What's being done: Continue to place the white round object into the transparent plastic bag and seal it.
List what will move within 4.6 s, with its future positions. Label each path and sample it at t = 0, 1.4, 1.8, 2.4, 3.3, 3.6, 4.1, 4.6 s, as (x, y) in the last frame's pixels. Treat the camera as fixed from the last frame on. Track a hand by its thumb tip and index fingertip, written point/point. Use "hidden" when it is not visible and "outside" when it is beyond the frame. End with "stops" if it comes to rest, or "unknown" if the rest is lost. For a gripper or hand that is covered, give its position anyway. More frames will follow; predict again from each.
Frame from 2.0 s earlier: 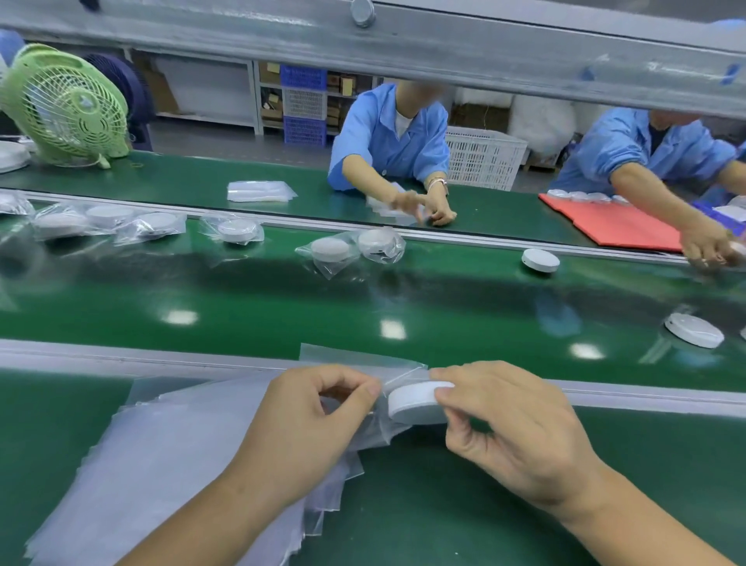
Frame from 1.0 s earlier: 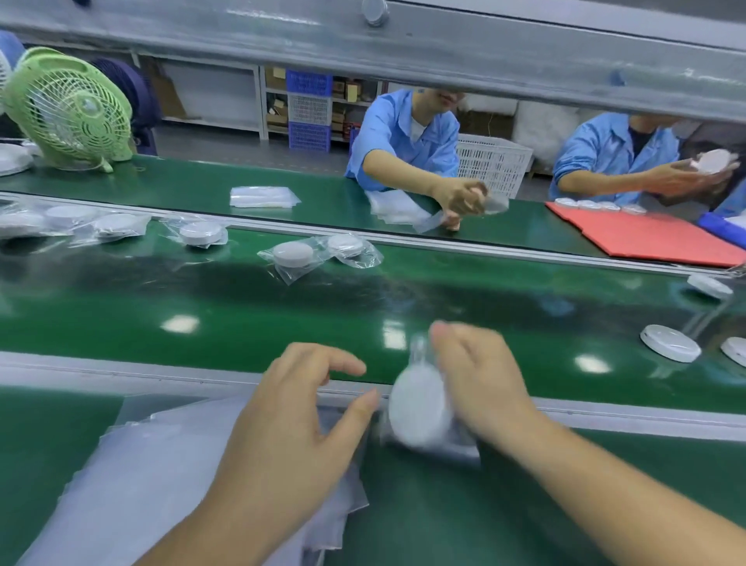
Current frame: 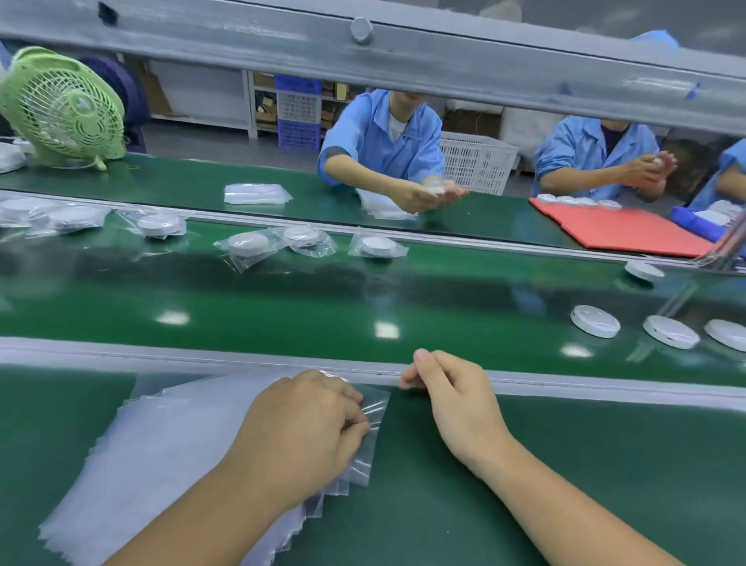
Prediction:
white round disc: (596, 321) (533, 311) (466, 307) (389, 367) (381, 246) (366, 216) (247, 212) (247, 212)
transparent plastic bag: (362, 426) (364, 405) (357, 399) (373, 402) (375, 238) (360, 213) (246, 214) (246, 214)
white round disc: (671, 331) (671, 331) (671, 331) (671, 331) (671, 331) (601, 323) (499, 311) (432, 304)
transparent plastic bag: hidden hidden hidden hidden (319, 372) (324, 360) (353, 406) (346, 375)
left hand: (372, 415)/(376, 408) (370, 408)/(376, 409) (365, 388)/(369, 398) (418, 436)/(413, 374) (365, 405)/(364, 376) (378, 414)/(387, 392) (384, 461)/(387, 449) (375, 393)/(385, 388)
right hand: (416, 350)/(398, 373) (527, 320)/(545, 302) (488, 330)/(472, 305) (413, 402)/(410, 376) (441, 246)/(431, 267) (420, 263)/(417, 277) (496, 333)/(507, 309) (454, 336)/(440, 310)

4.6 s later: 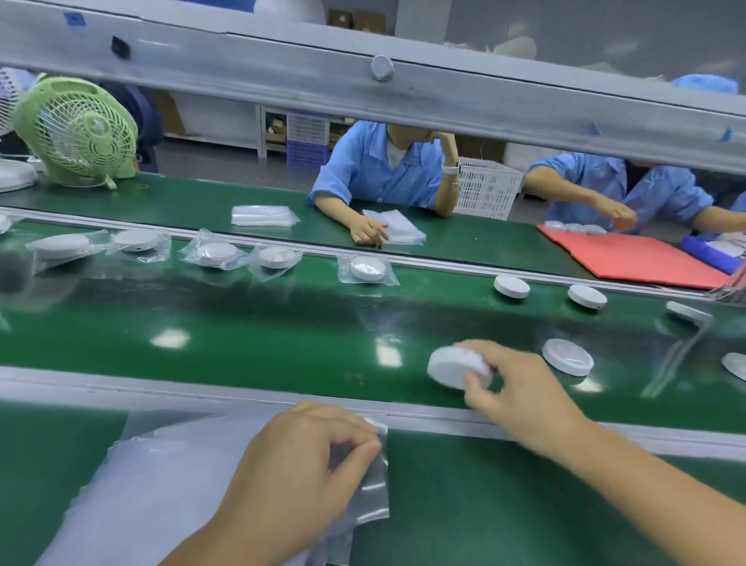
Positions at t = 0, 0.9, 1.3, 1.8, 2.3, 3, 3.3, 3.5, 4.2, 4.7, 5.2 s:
white round disc: (458, 368) (398, 511) (404, 284) (346, 272) stops
transparent plastic bag: (364, 469) (407, 506) (397, 285) (346, 273) stops
white round disc: (568, 357) (568, 357) (568, 357) (568, 357) (454, 338) (405, 441) (397, 431) (383, 425) (384, 291) (376, 282) (376, 282)
transparent plastic bag: hidden hidden (354, 470) (364, 483) (351, 439) (370, 458) (396, 450) (379, 445) (382, 298) (376, 286) (376, 286)
white round disc: (735, 365) (735, 365) (735, 365) (735, 365) (735, 365) (735, 365) (735, 365) (735, 365) (735, 365) (542, 347) (531, 335)
left hand: (384, 444)/(395, 439) (400, 425)/(402, 407) (391, 484)/(396, 449) (379, 486)/(389, 476) (370, 436)/(381, 434) (416, 486)/(410, 413) (410, 440)/(391, 387) (389, 409)/(385, 378) (371, 465)/(379, 434) (377, 471)/(389, 448) (383, 478)/(387, 464)
right hand: (468, 377)/(452, 348) (400, 454)/(415, 469) (428, 286)/(419, 294) (513, 364)/(511, 349) (450, 340)/(459, 324) (421, 432)/(417, 398) (405, 429)/(401, 393) (399, 387)/(410, 397) (442, 272)/(429, 286) (535, 350)/(548, 340) (539, 337)/(546, 333)

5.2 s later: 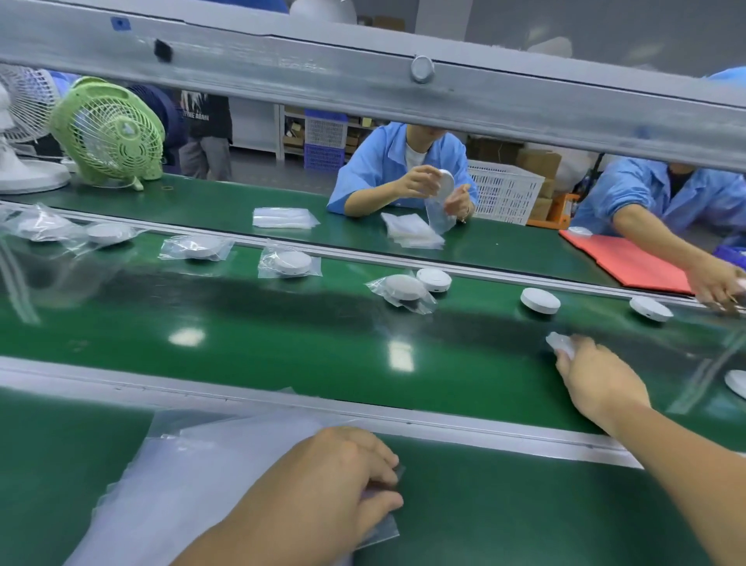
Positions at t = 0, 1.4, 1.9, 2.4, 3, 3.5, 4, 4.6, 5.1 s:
white round disc: (563, 345) (423, 480) (418, 296) stops
transparent plastic bag: (375, 502) (443, 501) (328, 294) stops
white round disc: (737, 383) (737, 383) (737, 383) (737, 383) (737, 383) (592, 366) (566, 355) (418, 492) (437, 490)
transparent plastic bag: hidden hidden (373, 497) (370, 497) (372, 493) (373, 489) (368, 483) (362, 479) (412, 499)
left hand: (408, 490)/(411, 475) (390, 395)/(418, 379) (410, 475)/(407, 440) (387, 458)/(387, 456) (398, 464)/(393, 455) (391, 471)/(395, 454) (383, 450)/(382, 456) (389, 422)/(397, 440) (436, 445)/(445, 398)
right hand: (566, 347)/(573, 343) (414, 389)/(452, 427) (394, 315)/(383, 323) (398, 406)/(391, 420) (400, 402)/(395, 415) (575, 374)/(602, 352) (570, 356)/(582, 347) (445, 471)/(415, 441) (450, 453)/(437, 418)

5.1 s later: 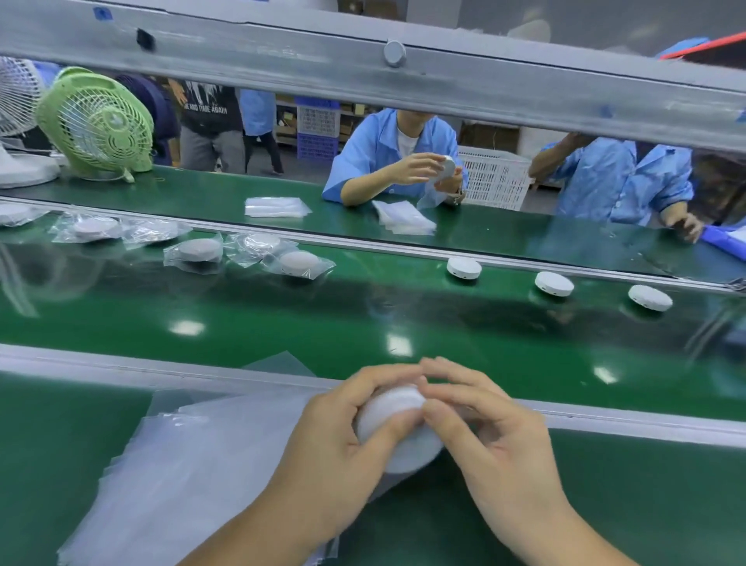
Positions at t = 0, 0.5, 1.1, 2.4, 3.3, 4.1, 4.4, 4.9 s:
white round disc: (399, 428) (325, 385) (369, 286) (252, 274) stops
transparent plastic bag: (387, 449) (345, 426) (368, 289) (247, 279) stops
transparent plastic bag: hidden hidden hidden (355, 431) (360, 437) (362, 398) (365, 418) (368, 438)
left hand: (417, 410)/(424, 367) (365, 361)/(380, 357) (395, 448)/(381, 431) (354, 398)/(343, 408) (372, 457)/(364, 460) (369, 423)/(357, 369) (351, 439)/(374, 410) (338, 441)/(353, 442)
right hand: (427, 414)/(417, 386) (372, 368)/(416, 397) (418, 271)/(408, 286) (383, 401)/(380, 409) (380, 409)/(375, 410) (400, 404)/(391, 394) (390, 414)/(392, 397) (389, 414)/(381, 406)

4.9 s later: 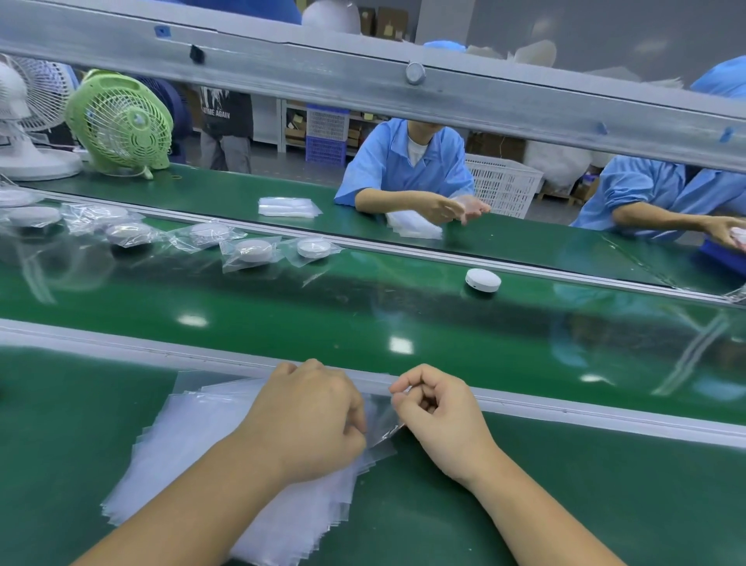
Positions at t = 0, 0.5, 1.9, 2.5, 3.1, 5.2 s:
left hand: (350, 421)/(362, 424) (359, 421)/(362, 418) (371, 424)/(370, 416) stops

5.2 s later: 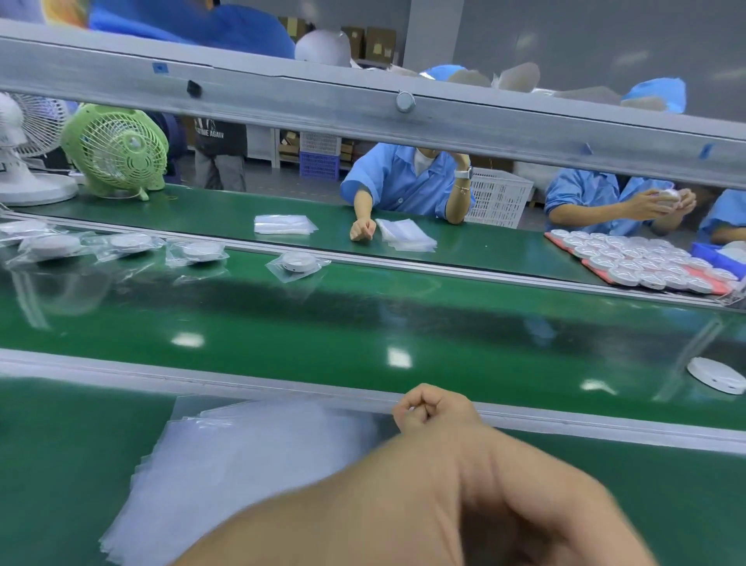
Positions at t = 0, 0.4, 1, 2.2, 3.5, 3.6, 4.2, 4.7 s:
white round disc: (717, 376) (717, 376) (717, 376) (717, 376) (717, 376) (717, 376) (717, 376) (518, 351)
transparent plastic bag: (356, 429) (356, 429) (356, 429) hidden (387, 449) (388, 449) (381, 452) (401, 439)

